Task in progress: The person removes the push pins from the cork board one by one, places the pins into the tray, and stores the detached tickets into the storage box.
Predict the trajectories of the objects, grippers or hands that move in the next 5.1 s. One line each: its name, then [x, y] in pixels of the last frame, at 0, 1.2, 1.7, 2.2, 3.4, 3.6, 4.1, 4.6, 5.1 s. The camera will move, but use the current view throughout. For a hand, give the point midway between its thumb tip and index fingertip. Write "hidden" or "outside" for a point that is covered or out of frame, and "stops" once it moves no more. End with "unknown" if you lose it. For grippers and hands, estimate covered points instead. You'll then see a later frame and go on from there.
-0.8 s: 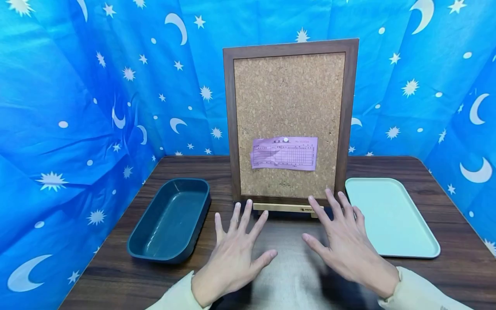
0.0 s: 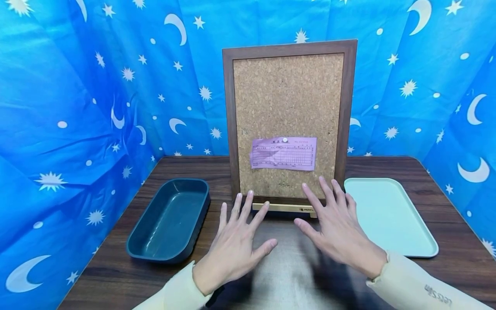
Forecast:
left hand: [262, 219] [261, 186] [258, 174] [249, 156] [244, 152] stops
right hand: [288, 201] [287, 173] [281, 163] [276, 157] [271, 142] stops

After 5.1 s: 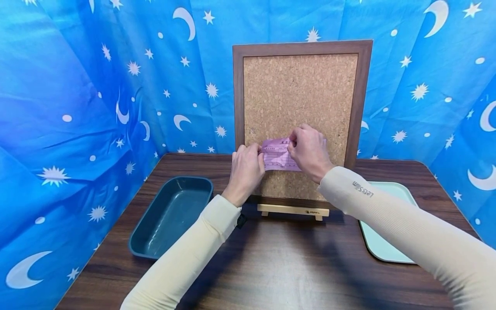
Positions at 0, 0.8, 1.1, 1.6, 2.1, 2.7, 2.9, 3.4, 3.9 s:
pink paper ticket: [288, 155] [289, 154] [283, 153] [266, 151] [246, 155] [213, 160] [202, 165] [180, 188] [179, 209]
left hand: [252, 152] [247, 151] [240, 151] [224, 153] [207, 158] [172, 165] [161, 172] [147, 187] [149, 203]
right hand: [280, 143] [285, 146] [294, 147] [314, 144] [337, 156] [349, 160] [356, 164] [364, 180] [363, 199]

